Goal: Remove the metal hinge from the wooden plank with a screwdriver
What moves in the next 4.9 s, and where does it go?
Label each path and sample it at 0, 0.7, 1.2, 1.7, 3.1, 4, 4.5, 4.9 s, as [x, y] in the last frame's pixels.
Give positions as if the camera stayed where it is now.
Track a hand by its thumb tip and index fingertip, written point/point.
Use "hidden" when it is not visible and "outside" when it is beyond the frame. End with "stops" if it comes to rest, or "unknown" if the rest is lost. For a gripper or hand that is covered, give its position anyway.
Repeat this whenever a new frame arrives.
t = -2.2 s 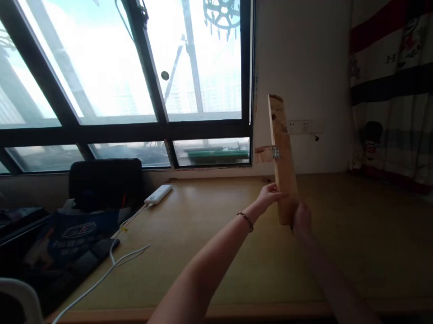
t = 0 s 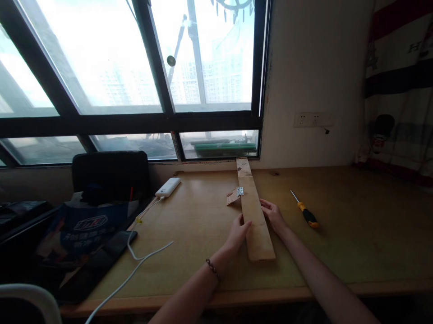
yellow and black screwdriver: [305, 212] [305, 212] [305, 210] [291, 193] [251, 168] stops
right hand: [260, 207]/[259, 200] [261, 201]/[259, 196] [301, 210]/[300, 207] [292, 195]/[290, 187] [245, 167]/[250, 170] [241, 169]/[246, 170] [244, 168]/[247, 165] [244, 165]/[249, 168]

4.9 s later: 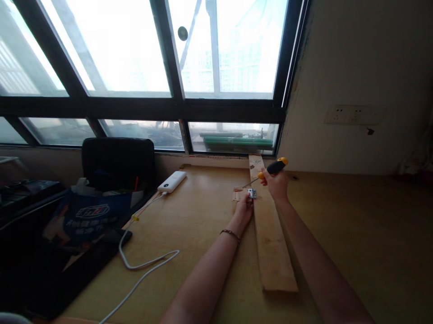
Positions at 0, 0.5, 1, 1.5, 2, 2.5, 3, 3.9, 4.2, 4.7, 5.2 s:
left hand: [251, 193]/[251, 191] [251, 194]/[251, 192] [252, 194]/[252, 193] [251, 194]/[251, 193] [250, 194]/[252, 197] [249, 194]/[249, 199] [249, 196]/[251, 200] stops

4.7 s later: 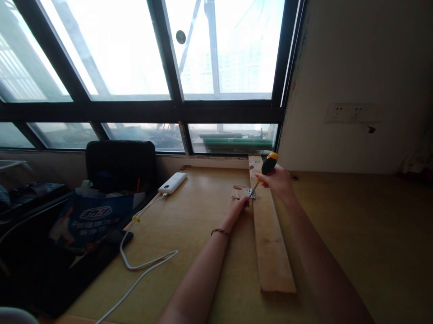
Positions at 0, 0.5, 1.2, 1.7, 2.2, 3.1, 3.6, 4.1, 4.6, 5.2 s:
yellow and black screwdriver: [265, 172] [267, 171] [267, 172] [269, 172] [270, 170] [297, 213] stops
left hand: [249, 197]/[248, 204] [249, 197]/[248, 204] [249, 197]/[249, 205] [249, 197]/[248, 203] [249, 197]/[249, 203] [249, 197]/[249, 201] [249, 197]/[248, 199] [244, 195]/[246, 194] [250, 198]/[251, 197] [234, 180]/[236, 181]
right hand: [258, 175]/[264, 173] [259, 173]/[263, 171] [258, 175]/[263, 171] [260, 174]/[265, 168] [260, 168]/[266, 172] [289, 202]/[293, 201] [257, 201]/[262, 181] [247, 201]/[249, 186] [250, 199]/[249, 186] [248, 203]/[249, 187]

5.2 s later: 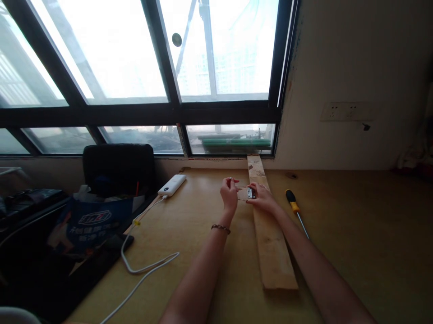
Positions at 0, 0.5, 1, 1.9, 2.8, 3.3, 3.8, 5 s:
left hand: [234, 180]/[236, 181] [249, 193]/[250, 190] [250, 189]/[250, 188] [250, 188]/[249, 187] [250, 188]/[251, 188] [251, 187]/[250, 187] [250, 190]/[248, 190] [229, 194]/[230, 201]

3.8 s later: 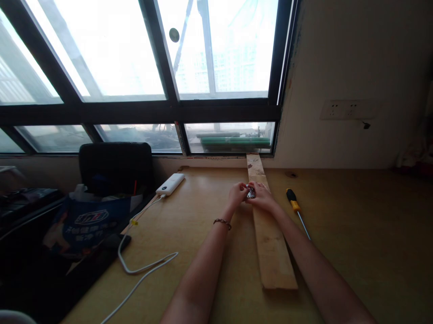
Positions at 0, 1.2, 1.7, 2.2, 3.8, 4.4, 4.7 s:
small wooden piece: hidden [234, 191] hidden hidden [202, 202] stops
left hand: [249, 189]/[248, 189] [228, 194]/[229, 200] unknown
right hand: [247, 202]/[248, 186] [246, 200]/[249, 181] [281, 210]/[285, 198] [283, 214]/[288, 203] [284, 213]/[288, 203] [297, 208]/[296, 207] [293, 204]/[299, 208]

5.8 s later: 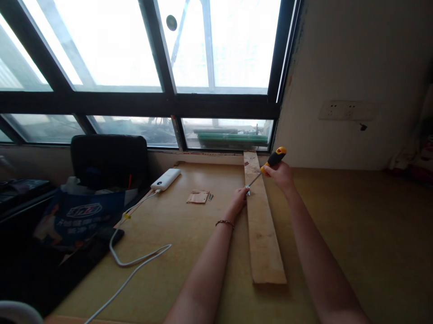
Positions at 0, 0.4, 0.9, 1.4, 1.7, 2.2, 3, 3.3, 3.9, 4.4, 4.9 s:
yellow and black screwdriver: [269, 164] [268, 164] [261, 165] [267, 167] [267, 167] [267, 168] [264, 168] [261, 168] [267, 167] stops
right hand: [263, 166]/[268, 166] [261, 167]/[266, 166] [255, 166]/[262, 164] [258, 167]/[261, 166] [259, 168]/[263, 168] [256, 168]/[261, 169] [253, 169]/[260, 168] [254, 171]/[261, 168] [258, 170]/[265, 167] stops

